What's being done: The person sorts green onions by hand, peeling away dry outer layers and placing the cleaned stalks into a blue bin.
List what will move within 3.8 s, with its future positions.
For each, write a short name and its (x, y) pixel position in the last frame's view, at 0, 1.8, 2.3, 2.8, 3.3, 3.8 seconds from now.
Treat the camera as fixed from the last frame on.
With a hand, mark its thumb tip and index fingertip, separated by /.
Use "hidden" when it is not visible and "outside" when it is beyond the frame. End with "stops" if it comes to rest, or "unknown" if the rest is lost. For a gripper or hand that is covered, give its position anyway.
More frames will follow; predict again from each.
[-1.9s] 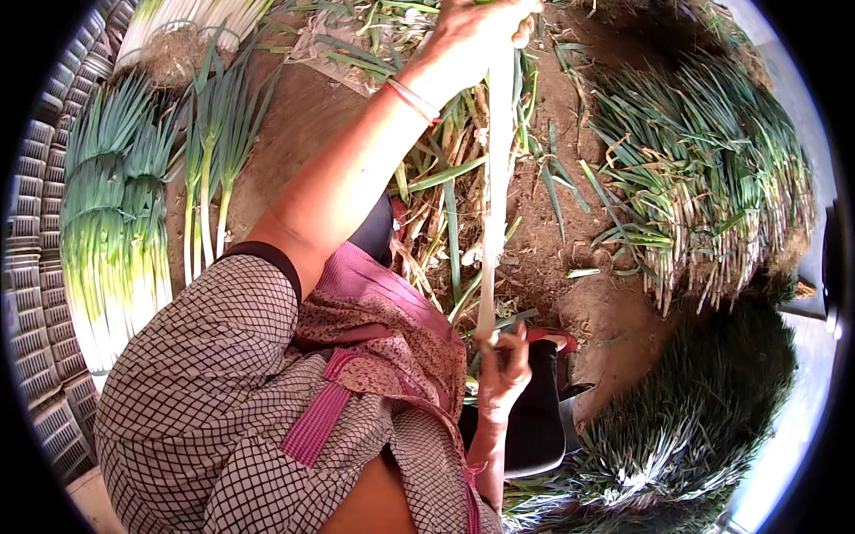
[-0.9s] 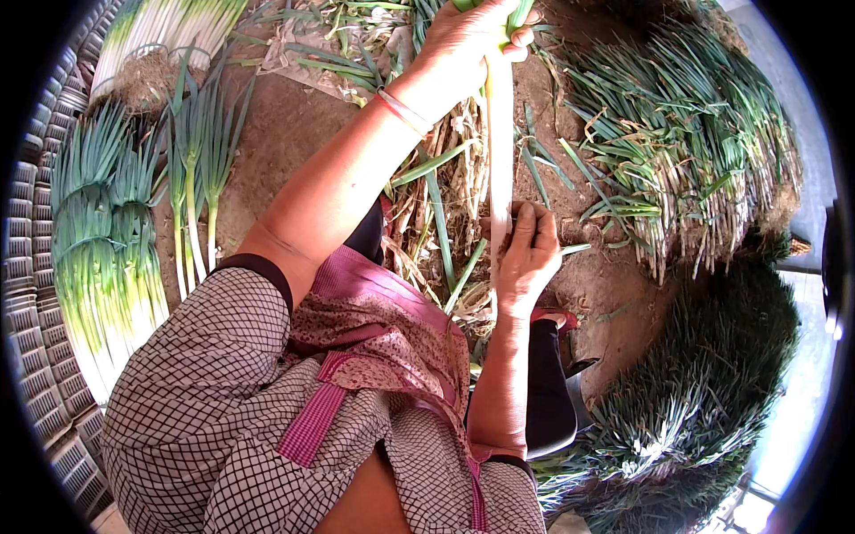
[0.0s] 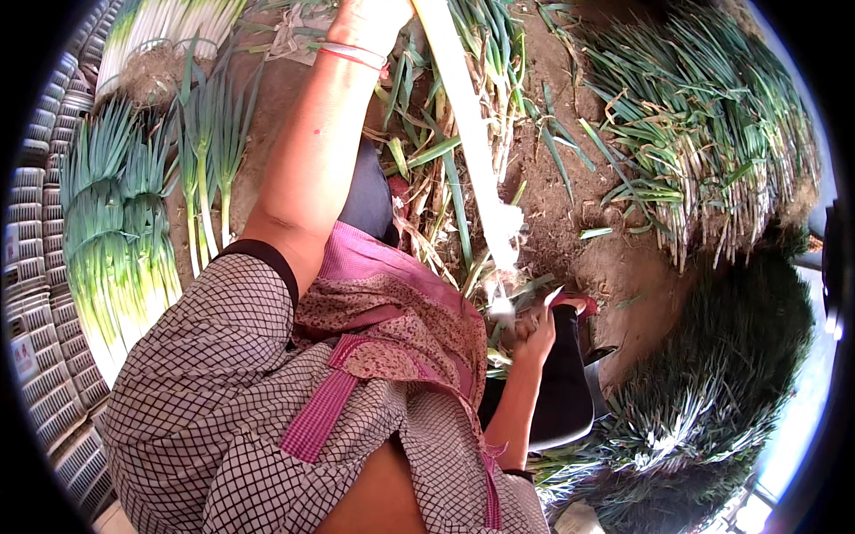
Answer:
dark blue bin: (597, 382) (597, 382) (597, 382) (597, 382) (597, 382) (690, 352)
long white-stalked green onion: (458, 93) (237, 193) hidden hidden hidden hidden
thin green onion: hidden (511, 138) (493, 191) (691, 382) (600, 361) hidden
left hand: outside (254, 178)/(246, 190) (498, 100)/(507, 118) (677, 372)/(682, 358) (547, 247)/(542, 239) (548, 279)/(545, 274)
right hand: (546, 305)/(538, 304) (498, 201)/(511, 196) (498, 293)/(515, 275) (618, 408)/(632, 410) (536, 382)/(540, 386) (675, 386)/(675, 377)

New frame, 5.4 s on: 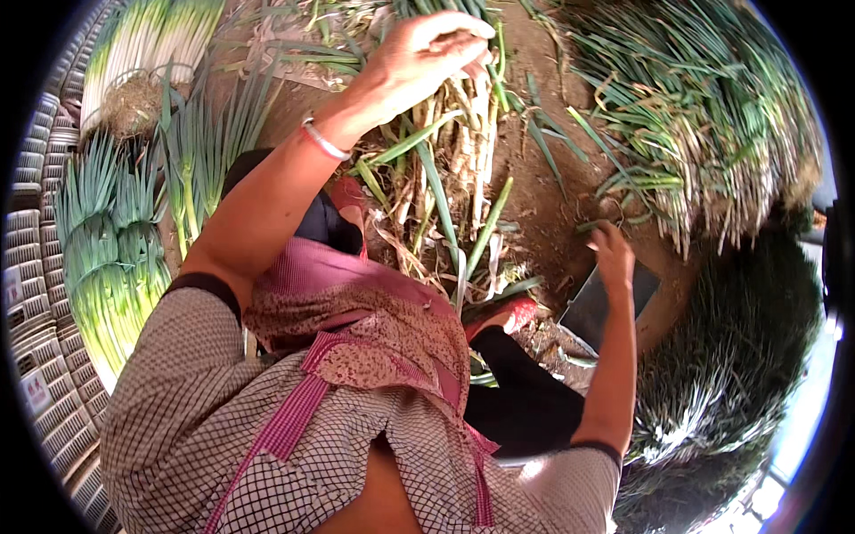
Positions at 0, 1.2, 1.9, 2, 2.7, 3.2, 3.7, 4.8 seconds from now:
green onion with splayed leaves: hidden (451, 127) (537, 103) (538, 110) (528, 135) (491, 140) (486, 123) (430, 71)
left hand: (479, 47)/(494, 36) (439, 50)/(451, 42) (450, 344)/(452, 337) (452, 306)/(453, 303) (518, 123)/(517, 136) (463, 316)/(455, 303) (499, 92)/(494, 121) outside
right hand: (597, 232)/(598, 222) (440, 377)/(449, 361) (487, 286)/(502, 264) (503, 285)/(513, 265) (487, 333)/(498, 314) (488, 262)/(509, 241) (459, 264)/(460, 246) (429, 204)/(430, 199)

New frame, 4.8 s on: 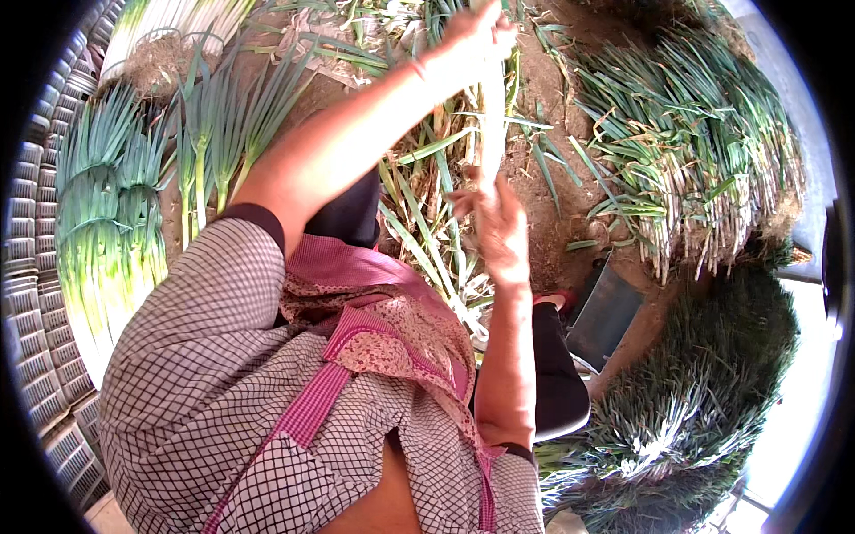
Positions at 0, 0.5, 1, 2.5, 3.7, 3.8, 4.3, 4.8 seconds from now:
green onion with splayed leaves: (493, 87) (211, 171) hidden hidden hidden hidden hidden hidden
thick green onion: hidden (504, 136) (521, 138) (529, 140) (471, 70) (473, 71) (491, 89) (512, 76)
left hand: (496, 2)/(502, 23) (241, 120)/(237, 129) (513, 97)/(501, 101) (559, 47)/(570, 58) outside outside outside outside/(524, 7)
right hand: (476, 193)/(473, 191) (494, 204)/(495, 205) (521, 199)/(513, 201) (555, 123)/(567, 129) (454, 312)/(460, 312) (463, 321)/(467, 322) (467, 228)/(476, 223) (513, 274)/(518, 265)

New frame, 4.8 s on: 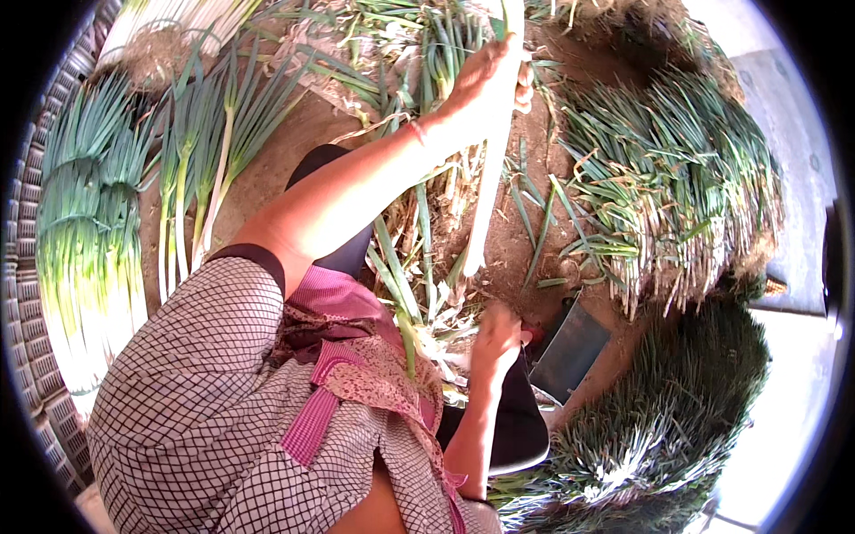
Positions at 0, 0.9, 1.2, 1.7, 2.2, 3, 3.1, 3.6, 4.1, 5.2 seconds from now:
thick green onion: (501, 120) (495, 146) (484, 167) (477, 182) (373, 58) hidden hidden hidden hidden hidden
green onion with brown skin: hidden hidden hidden hidden hidden (433, 159) (446, 187) (598, 487) hidden hidden
left hand: (508, 38)/(525, 56) (504, 39)/(523, 76) (483, 9)/(529, 50) (500, 32)/(541, 69) outside (432, 114)/(423, 133) (447, 147)/(457, 147) (630, 390)/(640, 369) (543, 157)/(555, 148) (490, 150)/(488, 163)
right hand: (483, 315)/(489, 306) (502, 202)/(507, 204) (542, 272)/(537, 268) (471, 280)/(477, 265) (409, 228)/(414, 230) (454, 230)/(457, 220) (441, 274)/(451, 261) (528, 486)/(537, 491) (587, 420)/(592, 418) (468, 214)/(458, 212)

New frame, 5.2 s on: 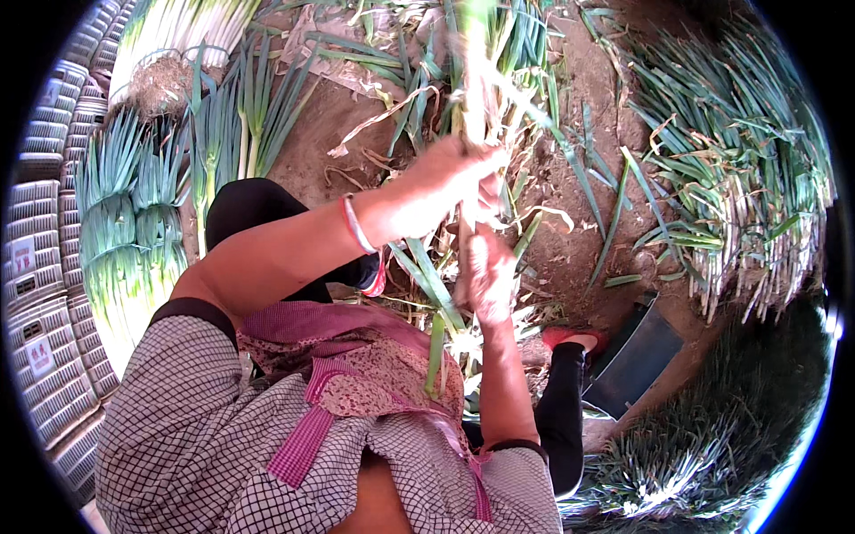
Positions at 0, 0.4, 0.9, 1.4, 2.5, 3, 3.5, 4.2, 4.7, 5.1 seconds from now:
bunch of unpeeled green onions: (474, 120) (448, 113) (456, 133) (426, 155) (401, 92) (415, 137) (373, 101) (405, 150) (421, 182) (382, 83)
few leafy unpeeled green onions: hidden (509, 110) (569, 155) (559, 177) stops
left hand: (500, 143)/(507, 159) (478, 92)/(492, 109) (491, 106)/(506, 122) (453, 119)/(455, 125) (430, 45)/(437, 44) (436, 112)/(443, 103) (407, 45)/(441, 7) (433, 134)/(445, 130) (454, 182)/(445, 181) (395, 73)/(424, 64)
right hand: (492, 227)/(483, 221) (464, 185)/(502, 179) (577, 247)/(585, 244) (494, 204)/(494, 204) (477, 172)/(487, 162) (451, 218)/(458, 206) (419, 233)/(434, 221) (494, 242)/(503, 243) (446, 255)/(427, 250) (414, 186)/(439, 190)

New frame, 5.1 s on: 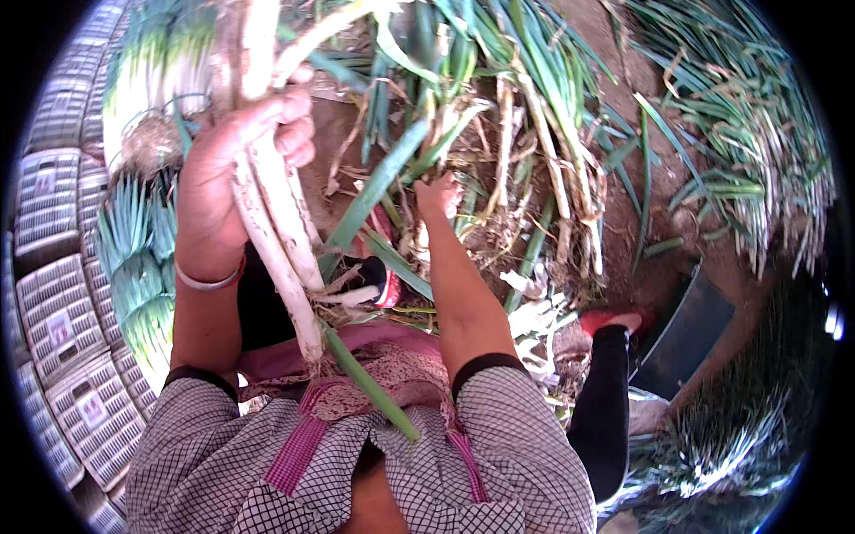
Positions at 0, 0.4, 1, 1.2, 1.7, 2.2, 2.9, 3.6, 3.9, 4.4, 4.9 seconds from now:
bunch of unpeeled green onions: (261, 120) (334, 118) (306, 138) (315, 139) (310, 147) (390, 199) (501, 372) outside (555, 487) hidden hidden
left hand: (263, 106)/(311, 72) (339, 76)/(357, 83) (314, 91)/(326, 98) (335, 85)/(354, 94) (319, 86)/(346, 89) (413, 173)/(429, 179) (500, 370)/(512, 372) (494, 524)/(530, 519) (533, 513)/(541, 509) (559, 297)/(572, 271) (537, 211)/(560, 204)
right hand: (420, 181)/(449, 180) (442, 180)/(444, 181) (416, 211)/(401, 217) (451, 216)/(443, 220) (545, 251)/(558, 243) (596, 346)/(607, 326) (453, 441)/(489, 411) outside (536, 467)/(536, 466) (675, 414)/(683, 404) (548, 255)/(559, 253)

